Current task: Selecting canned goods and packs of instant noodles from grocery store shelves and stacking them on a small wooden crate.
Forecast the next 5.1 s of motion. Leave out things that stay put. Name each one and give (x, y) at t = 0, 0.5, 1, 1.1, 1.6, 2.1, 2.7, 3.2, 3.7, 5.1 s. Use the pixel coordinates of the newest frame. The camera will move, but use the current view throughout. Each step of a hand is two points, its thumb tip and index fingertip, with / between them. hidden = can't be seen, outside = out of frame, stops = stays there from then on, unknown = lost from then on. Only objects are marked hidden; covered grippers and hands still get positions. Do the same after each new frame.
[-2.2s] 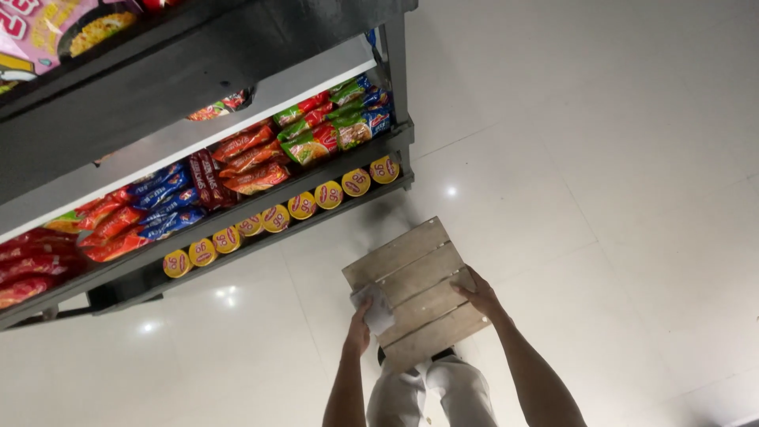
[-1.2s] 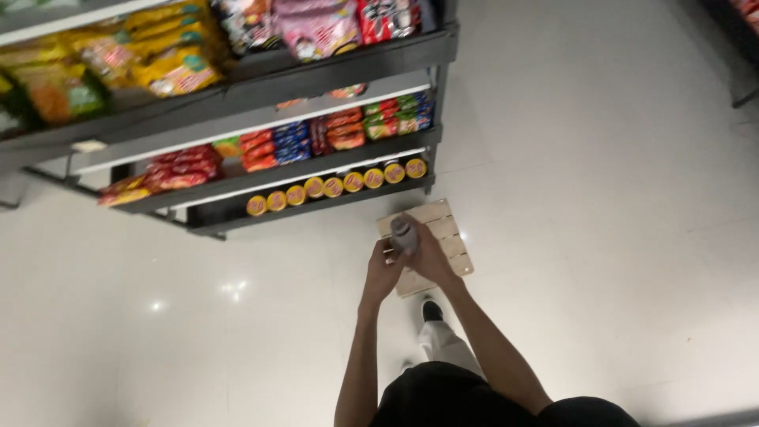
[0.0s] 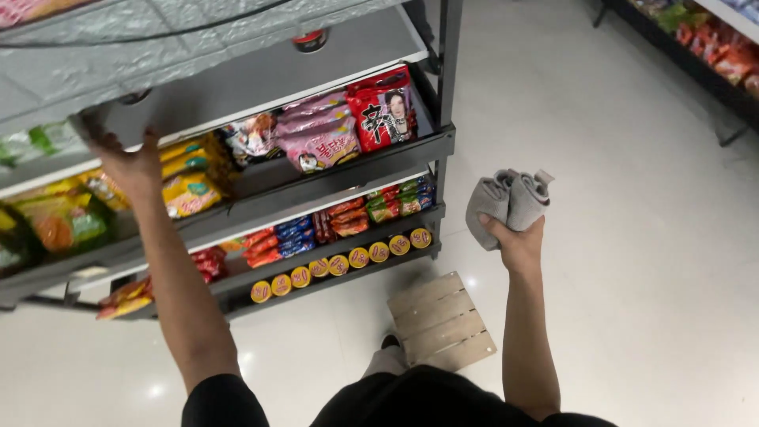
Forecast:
gray cloth: (508, 205) (490, 205) (479, 219) (477, 222) (487, 224) (555, 285) (481, 398) outside (383, 357) (467, 186)
red instant noodle cup: (134, 95) (152, 103) (170, 111) (174, 113) (360, 211) (500, 290) (431, 351) outside (334, 315) hidden
left hand: (149, 132)/(92, 120) (148, 43)/(104, 13) (154, 98)/(139, 83) (170, 106)/(155, 92) (380, 238)/(344, 202) (488, 293)/(464, 269) (435, 373)/(401, 342) outside/(373, 389) (341, 324)/(304, 298) unknown
right hand: (481, 217)/(505, 178) (464, 209)/(496, 179) (456, 224)/(483, 194) (454, 227)/(479, 195) (468, 242)/(490, 201) (529, 293)/(547, 274) (465, 414)/(470, 382) outside (372, 361)/(367, 334) (445, 194)/(455, 166)

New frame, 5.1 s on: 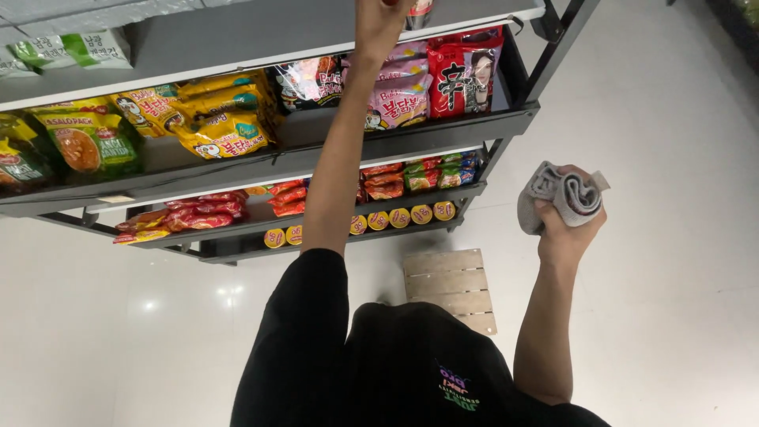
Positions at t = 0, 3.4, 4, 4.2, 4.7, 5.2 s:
gray cloth: (561, 197) hidden (167, 44) stops

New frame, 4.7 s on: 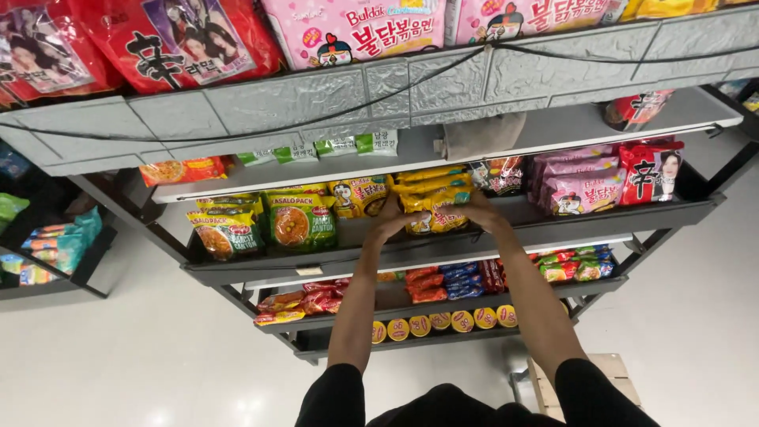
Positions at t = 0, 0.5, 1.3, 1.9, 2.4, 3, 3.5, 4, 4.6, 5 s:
stack of yellow Buldak noodle packs: (434, 202) (449, 212) (628, 382) outside (621, 426) (625, 421) stops
left hand: (428, 217)/(408, 182) (435, 238)/(419, 195) (617, 376)/(595, 357) outside outside/(576, 417) (560, 392)/(521, 379) (432, 318)/(422, 302) (361, 217)/(347, 194) (362, 209)/(349, 154) (350, 202)/(345, 159)
right hand: (441, 212)/(452, 183) (456, 233)/(464, 198) (642, 375)/(652, 367) outside (638, 408)/(663, 403) (656, 402)/(664, 384) (512, 307)/(520, 276) (400, 229)/(397, 190) (371, 208)/(365, 156) (373, 207)/(369, 165)

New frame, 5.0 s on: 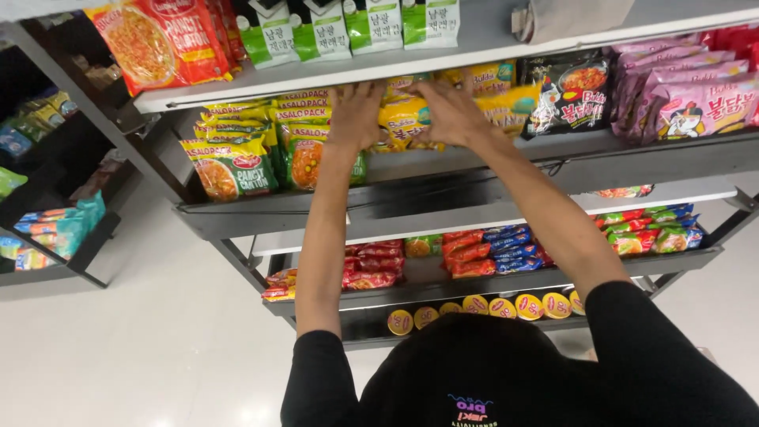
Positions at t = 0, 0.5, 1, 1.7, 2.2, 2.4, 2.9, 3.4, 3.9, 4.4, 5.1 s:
stack of yellow Buldak noodle packs: (406, 119) (443, 192) (642, 350) (683, 360) (641, 362) (650, 358) (653, 365) stops
yellow Buldak noodle pack: (504, 113) (504, 113) (504, 113) (504, 113) (504, 113) (504, 113) (504, 113) (504, 113) (504, 113) (479, 150) (475, 125)
left hand: (384, 143)/(381, 83) (427, 220)/(404, 157) (626, 375)/(604, 336) (683, 369)/(649, 360) (642, 372)/(599, 360) (634, 367)/(593, 359) (587, 376)/(549, 367) (429, 310)/(425, 294) (437, 166)/(434, 155) (430, 174)/(441, 141) (443, 130)/(433, 132)
right hand: (416, 146)/(413, 89) (477, 210)/(471, 169) (693, 378)/(756, 321) (709, 361)/(734, 351) (659, 359)/(685, 347) (670, 355)/(696, 342) (688, 380)/(682, 343) (559, 317)/(551, 271) (523, 168)/(519, 140) (534, 156)/(503, 133) (506, 126)/(507, 118)

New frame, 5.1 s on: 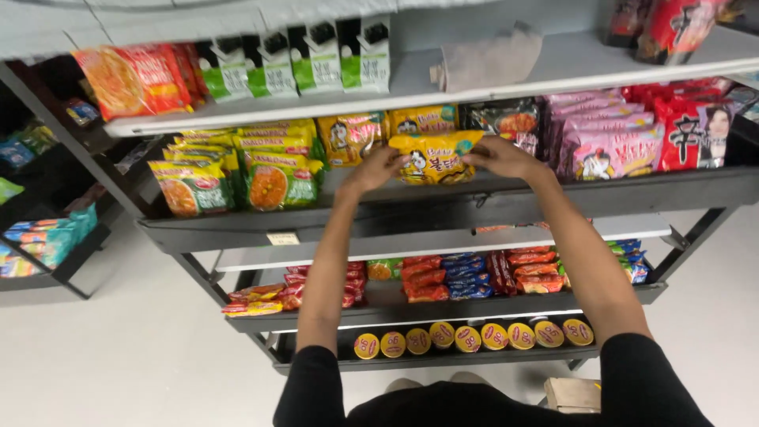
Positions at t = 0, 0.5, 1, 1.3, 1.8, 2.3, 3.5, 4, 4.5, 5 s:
yellow Buldak noodle pack: (435, 158) (490, 193) (632, 297) (630, 402) outside outside outside stops
left hand: (407, 161)/(400, 163) (460, 191)/(455, 182) (571, 279)/(570, 300) (588, 378)/(592, 391) outside outside/(581, 426) (334, 354)/(310, 328) (314, 358)/(291, 326) (317, 367)/(296, 333) (367, 224)/(354, 198)
right hand: (466, 160)/(470, 152) (535, 194)/(528, 180) (718, 300)/(698, 296) (690, 411)/(686, 401) outside outside (452, 316)/(450, 310) (431, 299)/(431, 290) (449, 311)/(450, 303) (463, 214)/(469, 196)

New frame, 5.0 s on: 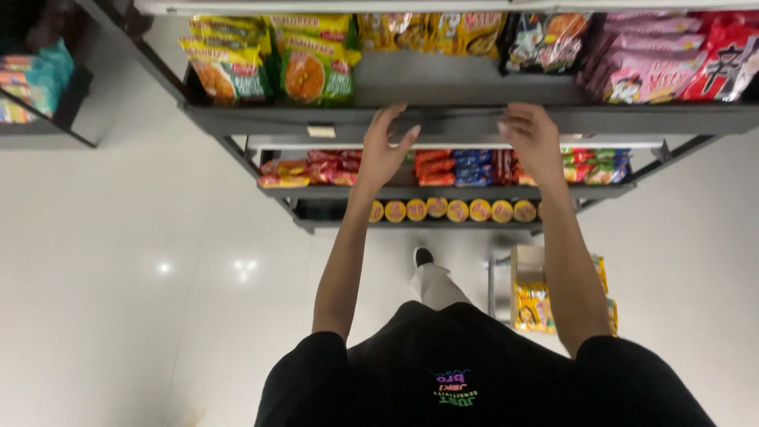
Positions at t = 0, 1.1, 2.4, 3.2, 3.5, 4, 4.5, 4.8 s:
yellow Buldak noodle pack: (466, 33) (477, 6) (594, 257) (527, 247) (539, 242) stops
left hand: (417, 129)/(406, 102) (468, 9)/outside (559, 255)/(550, 252) (488, 266)/(482, 257) (486, 261)/(487, 257) (487, 246)/(482, 231) (455, 162)/(451, 139) (447, 87)/(444, 66)
right hand: (502, 126)/(510, 109) outside (592, 288)/(590, 284) (549, 309)/(551, 304) (553, 310)/(554, 304) (546, 258)/(549, 247) (521, 158)/(525, 140) (516, 81)/(522, 61)

